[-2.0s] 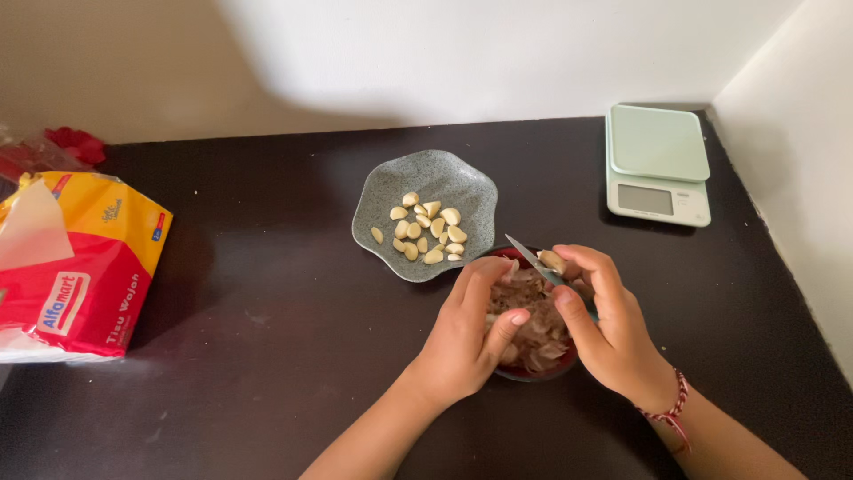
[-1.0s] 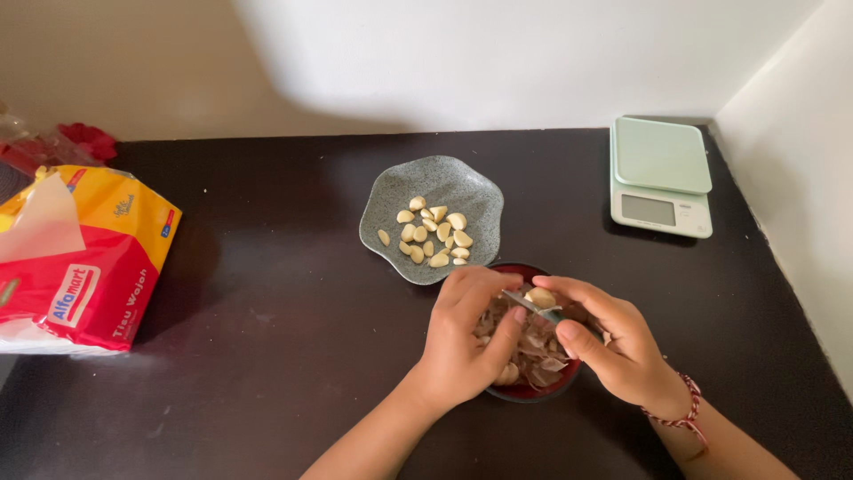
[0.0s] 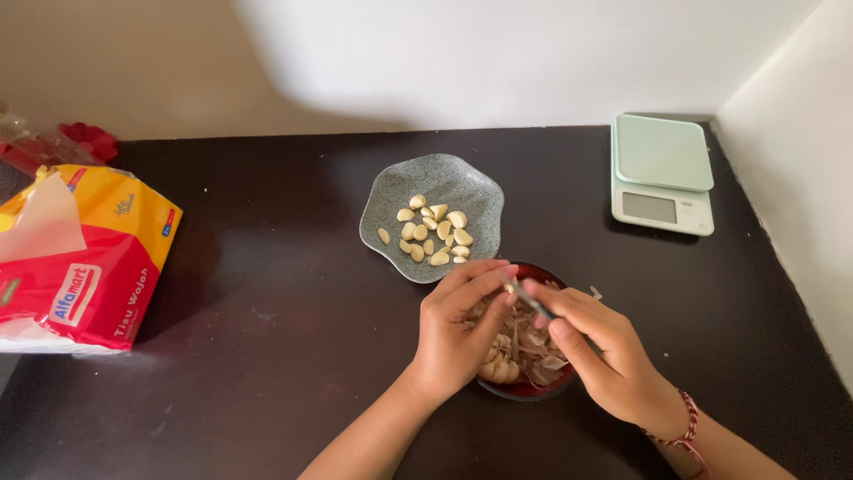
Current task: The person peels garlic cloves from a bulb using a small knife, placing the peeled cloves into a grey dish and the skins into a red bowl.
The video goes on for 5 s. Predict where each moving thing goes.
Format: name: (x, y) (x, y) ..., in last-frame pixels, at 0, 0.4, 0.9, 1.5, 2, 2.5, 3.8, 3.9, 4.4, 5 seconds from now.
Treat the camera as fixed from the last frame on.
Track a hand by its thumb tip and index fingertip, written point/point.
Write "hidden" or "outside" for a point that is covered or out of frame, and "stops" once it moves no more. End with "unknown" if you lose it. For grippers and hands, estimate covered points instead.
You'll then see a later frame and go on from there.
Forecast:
small knife with teal handle: (544, 311) (545, 317) (545, 319) (545, 318) (548, 320) (547, 320) (563, 295) (566, 291) (549, 300) (547, 311)
garlic clove: (512, 285) (518, 295) (516, 304) (517, 303) (522, 302) (524, 304) (491, 276) (487, 272) (497, 278) (514, 295)
left hand: (511, 293)/(515, 270) (523, 304)/(514, 297) (531, 313)/(514, 305) (529, 316)/(512, 304) (531, 315)/(524, 299) (529, 315)/(525, 300) (476, 280)/(485, 268) (472, 275)/(482, 264) (501, 287)/(500, 269) (523, 304)/(515, 291)
right hand: (557, 326)/(530, 284) (556, 330)/(527, 288) (556, 331)/(524, 292) (559, 327)/(528, 290) (565, 334)/(534, 288) (562, 335)/(533, 290) (575, 311)/(549, 272) (576, 307)/(555, 267) (559, 316)/(539, 274) (556, 328)/(539, 278)

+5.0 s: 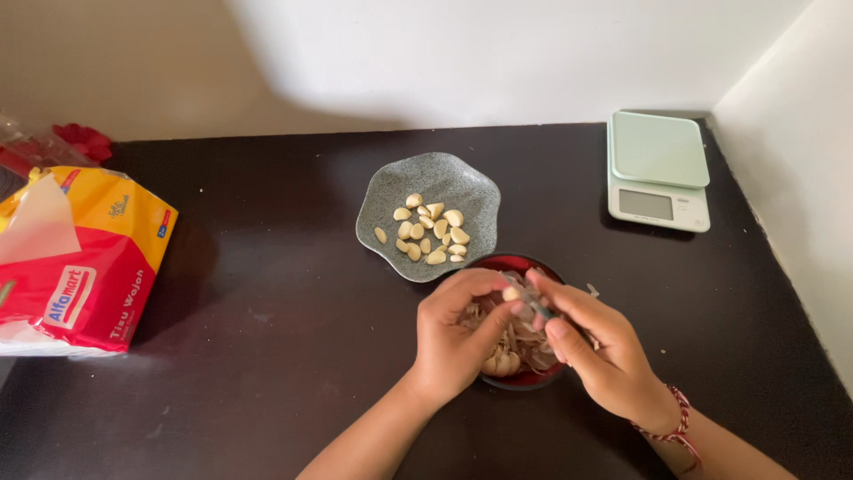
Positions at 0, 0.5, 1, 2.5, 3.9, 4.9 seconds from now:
left hand: (520, 302)/(512, 289) (527, 315)/(518, 299) (522, 310)/(514, 302) (520, 306)/(511, 284) (514, 296)/(500, 273) (519, 304)/(510, 267)
right hand: (553, 326)/(535, 276) (555, 330)/(527, 286) (546, 328)/(523, 290) (554, 320)/(526, 282) stops

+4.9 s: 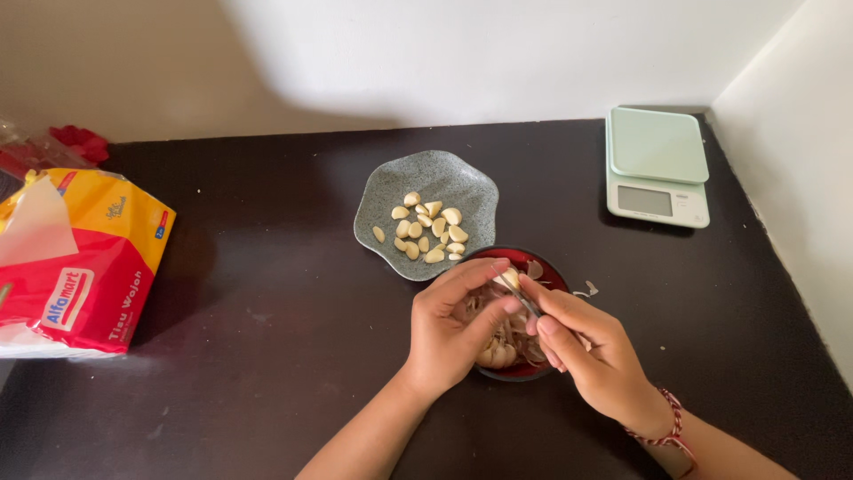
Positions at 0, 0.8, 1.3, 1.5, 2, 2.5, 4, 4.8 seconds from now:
small knife with teal handle: (534, 311) (532, 318) (530, 315) (534, 309) (534, 305) (557, 293) (538, 310) (539, 304)
garlic clove: (508, 279) (510, 286) (513, 287) (506, 289) (505, 288) (489, 278) (514, 287) (515, 287)
left hand: (516, 302)/(506, 265) (509, 303)/(509, 276) (511, 308)/(505, 286) (511, 305)/(508, 279) (509, 297)/(503, 279) (498, 294)/(488, 273) (513, 299)/(510, 281) (509, 297)/(512, 279)
right hand: (546, 322)/(525, 280) (541, 331)/(524, 280) (542, 330)/(524, 285) (547, 324)/(527, 284) (547, 321)/(525, 283) (566, 308)/(547, 266) (548, 324)/(530, 282) (552, 318)/(526, 279)

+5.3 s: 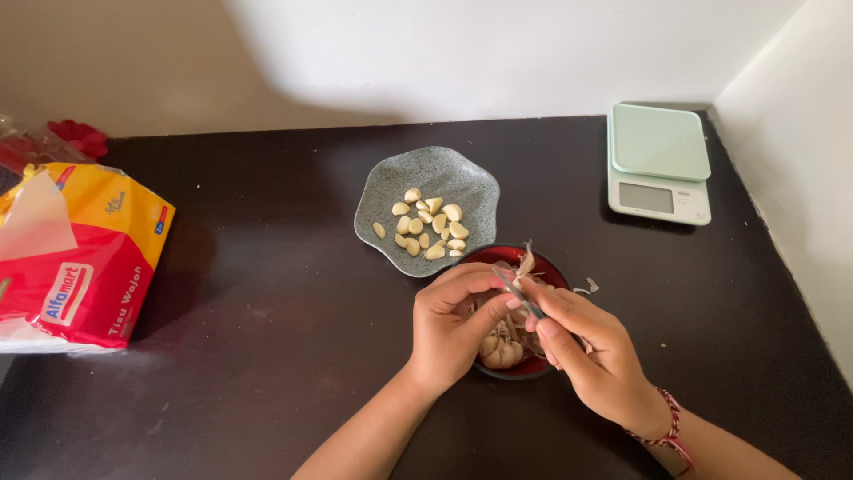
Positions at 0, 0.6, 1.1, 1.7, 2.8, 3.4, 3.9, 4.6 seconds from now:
small knife with teal handle: (534, 309) (537, 304) (540, 298) (556, 285) (547, 303) (538, 315) (540, 306) (543, 291)
garlic clove: (514, 285) (510, 293) (506, 283) (487, 267) (509, 285) (517, 285) (519, 294) (516, 287)
left hand: (516, 298)/(513, 286) (512, 297)/(510, 284) (510, 294)/(506, 278) (480, 270)/(484, 257) (507, 298)/(501, 278) (510, 298)/(505, 282) (522, 314)/(509, 293) (515, 300)/(514, 281)
right hand: (547, 324)/(525, 283) (548, 318)/(527, 281) (551, 316)/(532, 276) (566, 304)/(551, 263) (553, 317)/(548, 261) (544, 329)/(533, 279) (550, 322)/(538, 278) (554, 310)/(539, 271)

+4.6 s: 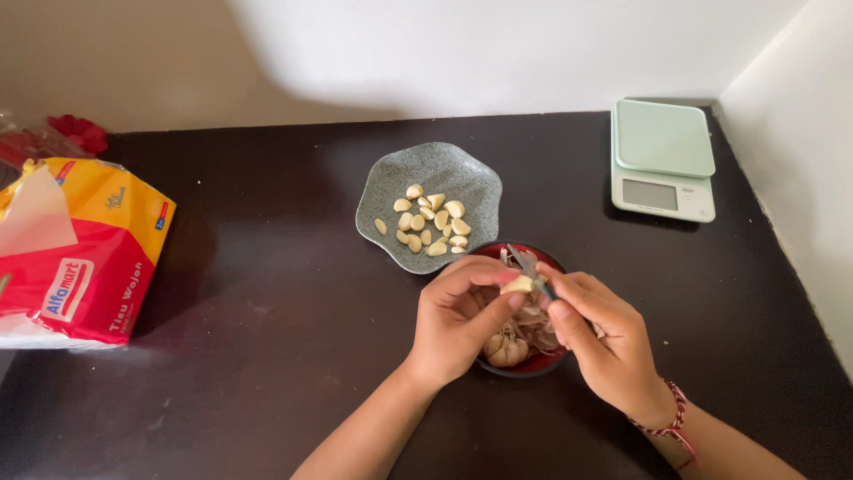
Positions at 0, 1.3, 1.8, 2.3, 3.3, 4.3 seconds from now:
small knife with teal handle: (545, 288) (537, 260) (465, 208) (533, 257) (535, 257) (527, 268)
garlic clove: (518, 284) (495, 255) (439, 208) hidden hidden hidden
garlic bulb: (507, 347) (507, 347) (507, 347) (507, 347) (500, 334) (496, 317)
left hand: (517, 298)/(517, 278) (488, 262)/(484, 250) (427, 228)/(426, 216) (499, 313)/(507, 310) (501, 349)/(508, 326) (499, 338)/(499, 301)
right hand: (556, 307)/(542, 268) (506, 264)/(505, 240) (452, 216)/(449, 190) (514, 270)/(511, 238) (519, 257)/(516, 240) (514, 273)/(510, 252)

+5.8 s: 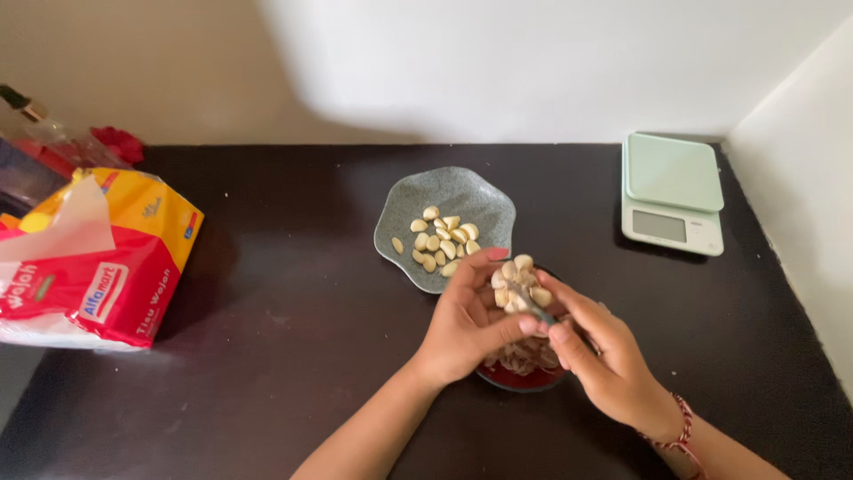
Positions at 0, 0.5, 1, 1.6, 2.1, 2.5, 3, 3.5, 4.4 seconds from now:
small knife with teal handle: (542, 315) (546, 318) (546, 316) (546, 317) (550, 319) (547, 321) (548, 321) (568, 321) (585, 321)
garlic bulb: (518, 285) (520, 289) (518, 289) (518, 291) (518, 290) (519, 293) (518, 296) (520, 299) (527, 309)
left hand: (529, 326)/(506, 257) (531, 328)/(519, 258) (530, 320)/(515, 261) (532, 323)/(516, 264) (532, 323)/(517, 263) (530, 321)/(516, 262) (524, 315)/(520, 272) (513, 313)/(519, 270) (511, 317)/(535, 276)
right hand: (556, 330)/(541, 276) (555, 333)/(550, 277) (557, 331)/(550, 276) (560, 333)/(551, 280) (560, 333)/(548, 279) (557, 335)/(551, 276) (568, 328)/(542, 295) (582, 318)/(549, 293) (599, 306)/(551, 310)

